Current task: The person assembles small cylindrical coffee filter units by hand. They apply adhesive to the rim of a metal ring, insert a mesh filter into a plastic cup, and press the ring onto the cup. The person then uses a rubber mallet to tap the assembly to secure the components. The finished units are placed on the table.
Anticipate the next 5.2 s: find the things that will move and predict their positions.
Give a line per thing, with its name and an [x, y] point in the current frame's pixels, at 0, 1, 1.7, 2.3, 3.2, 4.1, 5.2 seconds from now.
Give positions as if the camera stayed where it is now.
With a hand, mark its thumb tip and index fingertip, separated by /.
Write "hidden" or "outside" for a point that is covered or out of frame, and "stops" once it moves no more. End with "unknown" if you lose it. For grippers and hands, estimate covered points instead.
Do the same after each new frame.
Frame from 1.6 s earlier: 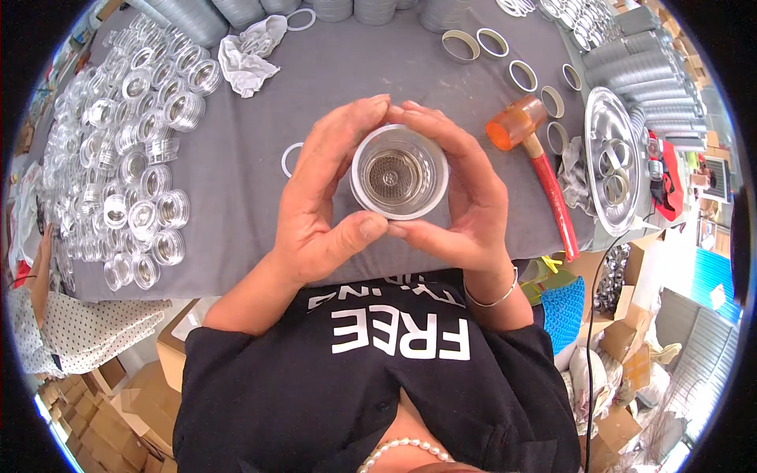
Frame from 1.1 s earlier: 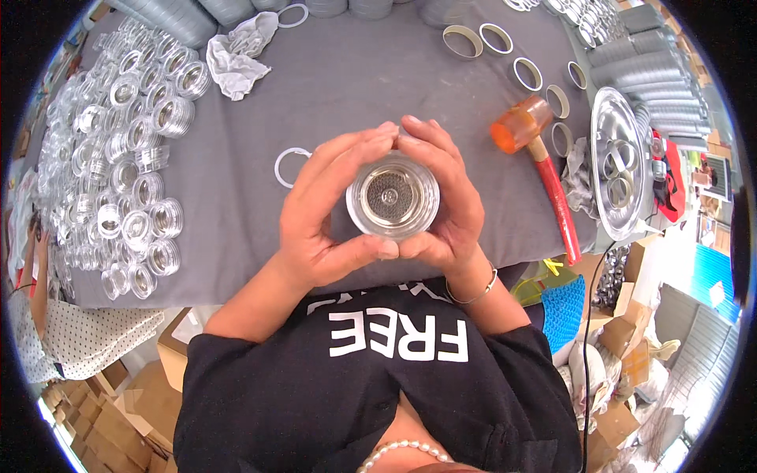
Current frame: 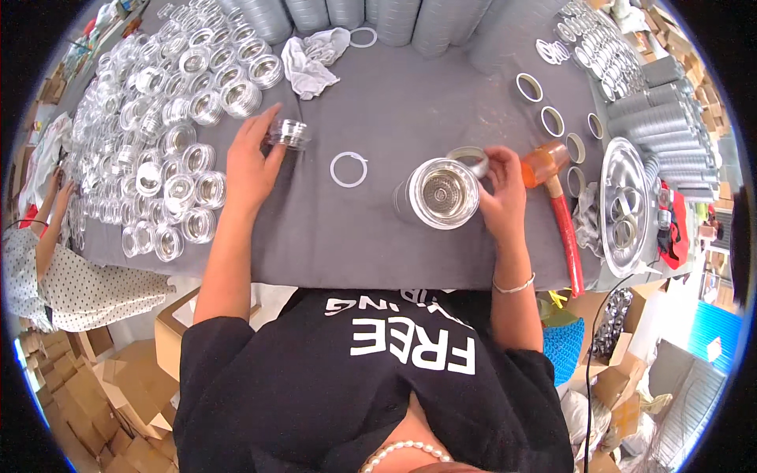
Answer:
tall stack of filter units: [432, 195] [432, 195] [439, 195] [438, 191] [438, 191] [452, 191] [442, 189]
silver metal ring: [468, 162] [521, 173] [463, 184] hidden hidden hidden hidden
silver metal ring: [529, 88] [529, 88] [529, 88] [529, 88] [477, 164] [484, 185] hidden
silver metal ring: [552, 121] [552, 121] [552, 121] [552, 121] [552, 121] [552, 121] [487, 126]
clear cup with mesh filter: [287, 134] [446, 190] [446, 191] [447, 191] [447, 191] hidden hidden
clear cup with mesh filter: hidden hidden hidden hidden [236, 138] [459, 188] [468, 190]
clear cup with mesh filter: hidden hidden hidden hidden hidden [244, 171] [251, 157]
left hand: [283, 143]/[281, 108] [441, 236]/[462, 151] [436, 227]/[442, 140] [292, 186]/[251, 131] [241, 176]/[229, 119] [440, 231]/[453, 129] [277, 176]/[238, 131]
right hand: [464, 177]/[486, 145] [502, 198]/[527, 153] [437, 235]/[468, 155] [515, 99]/[536, 71] [458, 177]/[481, 144] [438, 232]/[476, 143] [487, 146]/[502, 109]

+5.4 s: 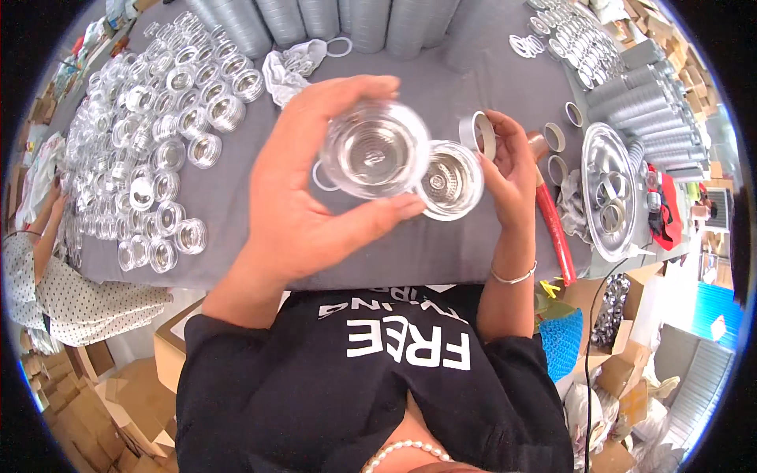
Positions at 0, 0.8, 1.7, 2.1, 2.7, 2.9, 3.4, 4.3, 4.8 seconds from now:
silver metal ring: [478, 136] [476, 161] [470, 160] [499, 160] [501, 148] [475, 149] hidden hidden hidden
clear cup with mesh filter: [374, 149] [425, 173] hidden hidden hidden hidden hidden hidden hidden
clear cup with mesh filter: hidden [289, 122] [436, 185] hidden hidden hidden hidden hidden hidden
clear cup with mesh filter: hidden hidden [251, 149] [445, 164] [412, 116] [205, 87] [79, 252] [93, 259] hidden
clear cup with mesh filter: hidden hidden hidden [189, 239] [189, 239] [189, 239] [189, 239] [229, 225] [254, 215]
left hand: [396, 199]/[364, 87] [312, 147]/[276, 96] [279, 181]/[252, 125] [437, 233]/[445, 123] [412, 198]/[396, 73] [210, 105]/[297, 73] [85, 236]/[83, 254] [247, 234]/[214, 210] [160, 251]/[137, 253]
right hand: [472, 155]/[488, 116] [468, 174]/[486, 146] [456, 177]/[479, 147] [492, 185]/[516, 141] [494, 174]/[519, 125] [473, 161]/[485, 135] [477, 162]/[479, 140] [468, 167]/[472, 143] [462, 169]/[465, 145]

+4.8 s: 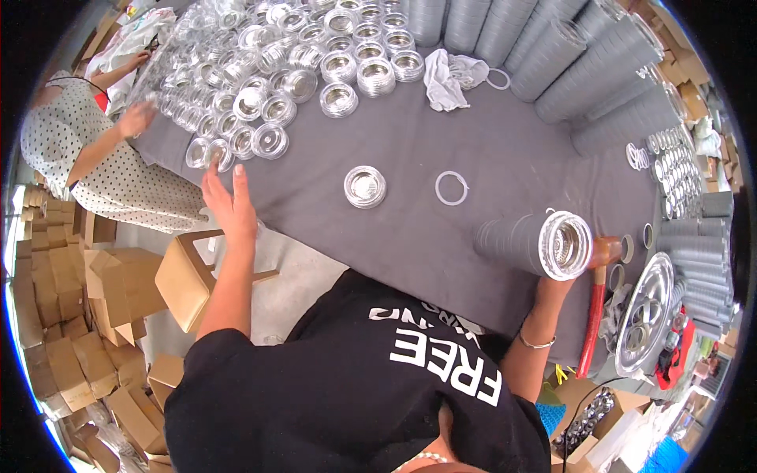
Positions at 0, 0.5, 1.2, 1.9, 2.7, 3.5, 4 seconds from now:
tall stack of filter units: [526, 242] [526, 242] [526, 242] [526, 242] [537, 247] [544, 239] [544, 239]
silver metal ring: hidden hidden hidden [611, 245] [564, 249] hidden hidden
silver metal ring: [626, 248] [626, 248] [626, 248] [626, 248] [626, 248] [612, 218] [600, 196]
clear cup with mesh filter: hidden hidden [329, 124] [568, 250] stops
left hand: [244, 165]/[217, 154] [330, 110]/[330, 102] [349, 150]/[324, 101] [539, 292]/[581, 210] [545, 279]/[564, 198] [368, 209]/[364, 145] [352, 208]/[373, 157]
right hand: [552, 240]/[562, 221] [545, 242]/[561, 225] [543, 238]/[556, 219] [598, 259]/[618, 234] [536, 287]/[589, 220] [622, 232]/[638, 228] [580, 195]/[602, 181]

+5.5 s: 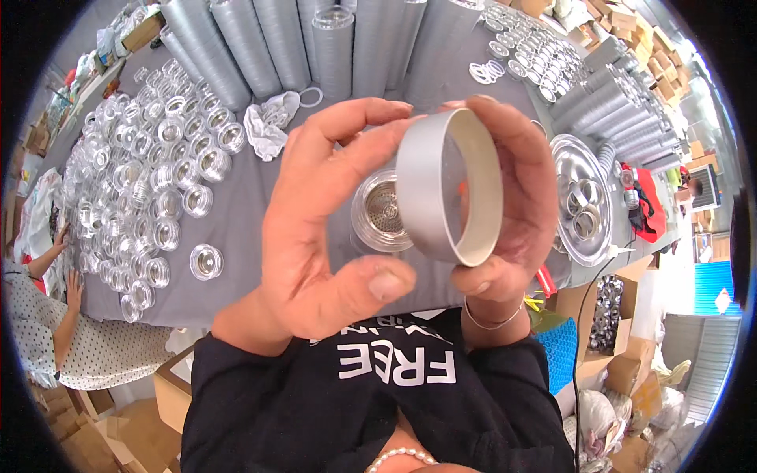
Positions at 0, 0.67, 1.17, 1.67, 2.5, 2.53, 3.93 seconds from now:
tall stack of filter units: [382, 213] [382, 213] [388, 212] [359, 231] [388, 218] stops
silver metal ring: [450, 186] [435, 201] [390, 202] [384, 215] hidden hidden hidden
silver metal ring: [522, 187] [522, 187] [522, 187] [522, 187] [506, 140] [505, 140] hidden
clear cup with mesh filter: [384, 209] [384, 209] [391, 207] [366, 225] [411, 206] [411, 206] hidden
clear cup with mesh filter: [206, 261] [206, 261] [206, 261] [206, 261] [205, 259] [205, 255] [382, 211]
left hand: [401, 285]/[395, 126] [412, 270]/[404, 129] [392, 257]/[374, 148] [390, 261]/[370, 177] [219, 263]/[190, 248] [219, 260]/[191, 244] [203, 232]/[189, 171]
right hand: [447, 327]/[478, 96] [442, 275]/[464, 147] [410, 254]/[418, 168] [388, 272]/[400, 182] [502, 165]/[516, 128] [495, 166]/[509, 126] [440, 205]/[459, 177]

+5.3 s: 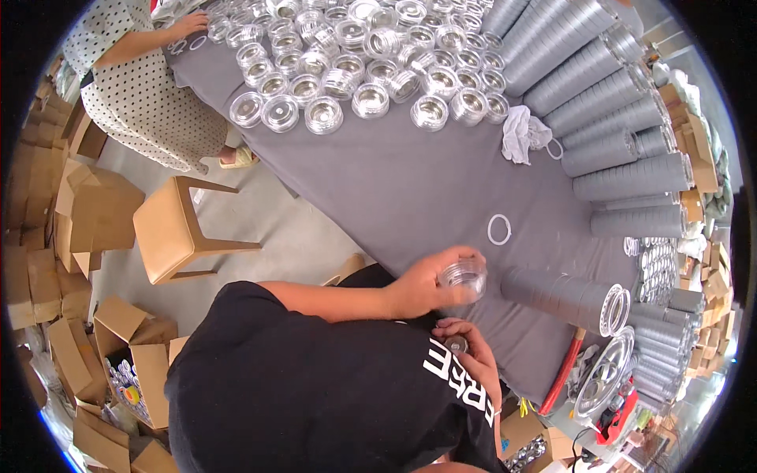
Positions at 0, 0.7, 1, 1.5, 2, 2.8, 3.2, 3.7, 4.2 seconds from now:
tall stack of filter units: [562, 297] [562, 297] [562, 297] [562, 297] [581, 291] [605, 304] [602, 301] [597, 301] [608, 308]
silver metal ring: hidden hidden hidden hidden [566, 295] [655, 328] [643, 318] [644, 320] hidden
clear cup with mesh filter: [461, 279] [450, 300] [431, 293] [566, 329] [506, 235] [517, 252] [510, 256] [458, 248] [506, 318]
left hand: [469, 295]/[480, 263] [459, 282]/[484, 298] [466, 297]/[481, 295] [556, 314]/[588, 250] [598, 329]/[628, 274] [615, 338]/[644, 261] [602, 322]/[630, 271] [581, 317]/[603, 253] [430, 130]/[425, 86]
right hand: [453, 350]/[449, 331] [478, 325]/[504, 293] [452, 321]/[467, 308] [590, 350]/[646, 347] [544, 288]/[574, 283] [598, 332]/[649, 290] [594, 334]/[629, 285] [585, 330]/[619, 274] [608, 306]/[608, 308]

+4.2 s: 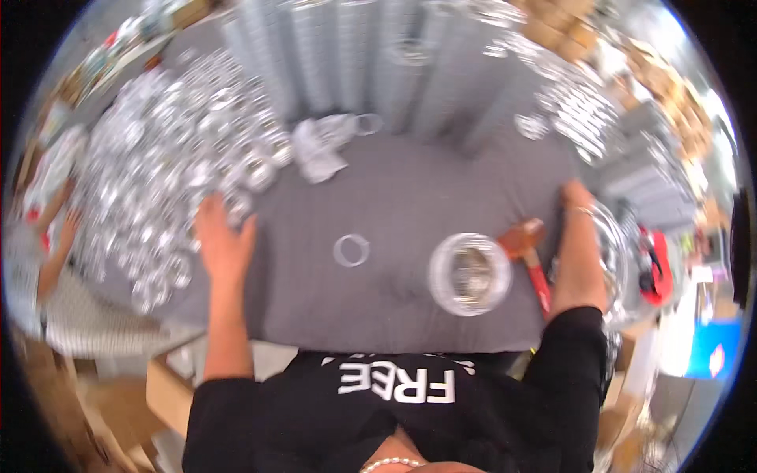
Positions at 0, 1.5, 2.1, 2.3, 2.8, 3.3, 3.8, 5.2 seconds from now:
rubber mallet with red handle: [530, 260] [530, 260] [530, 260] [530, 260] [530, 260] [553, 249] [623, 235] [518, 253]
tall stack of filter units: [455, 274] [455, 274] [445, 261] [444, 272] [453, 278] [443, 265] [445, 252] [408, 248]
silver metal ring: hidden [525, 230] [425, 249] [433, 257] hidden hidden hidden hidden
clear cup with mesh filter: hidden [468, 265] [445, 256] [436, 254] [434, 241] [457, 251] [459, 244] [407, 228]
left hand: [245, 223]/[213, 197] [475, 311]/[460, 176] [445, 290]/[425, 182] [418, 289]/[406, 178] [412, 284]/[414, 160] [477, 300]/[469, 197] [481, 290]/[470, 202] [422, 286]/[408, 220]
right hand: [551, 184]/[552, 184] [541, 315]/[551, 209] [429, 311]/[468, 215] [428, 314]/[454, 216] [481, 255]/[516, 220] [555, 238]/[542, 235] [606, 290]/[609, 243] [423, 282]/[447, 239]

